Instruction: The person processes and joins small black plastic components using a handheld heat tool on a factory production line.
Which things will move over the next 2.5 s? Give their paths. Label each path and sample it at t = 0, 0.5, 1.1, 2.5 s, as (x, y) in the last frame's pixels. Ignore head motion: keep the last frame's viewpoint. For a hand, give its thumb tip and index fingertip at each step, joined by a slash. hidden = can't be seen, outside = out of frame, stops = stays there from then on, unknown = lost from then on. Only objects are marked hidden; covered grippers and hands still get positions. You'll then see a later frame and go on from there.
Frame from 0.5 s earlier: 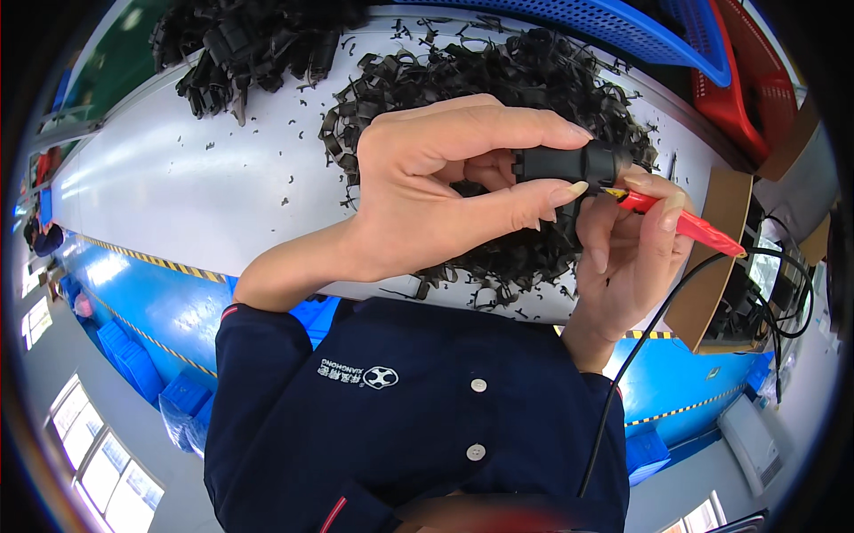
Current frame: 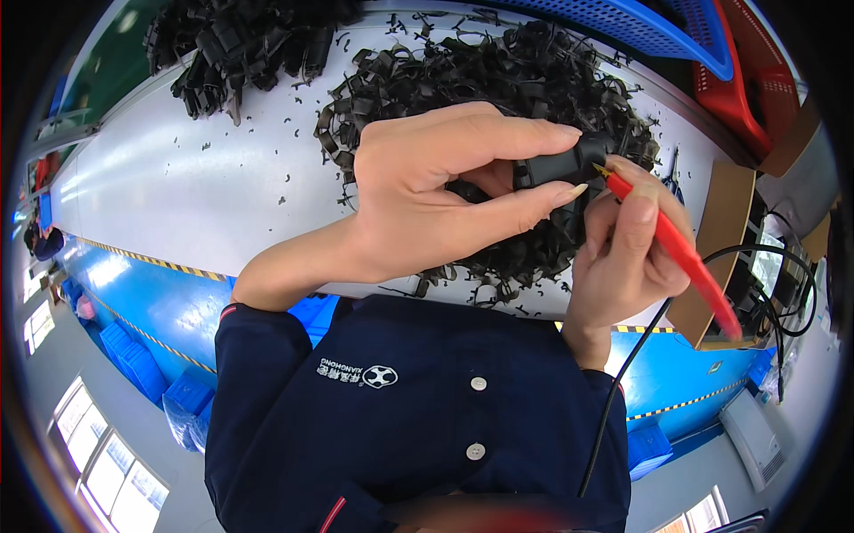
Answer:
red pen-shaped hand tool: (670, 243) (678, 188) (673, 191) (675, 180)
left hand: (525, 188)/(557, 136) (527, 165)/(555, 119) (531, 172)/(564, 138) unknown
right hand: (630, 185)/(611, 164) (680, 171)/(628, 158) (662, 166)/(619, 155) (628, 128)/(626, 129)

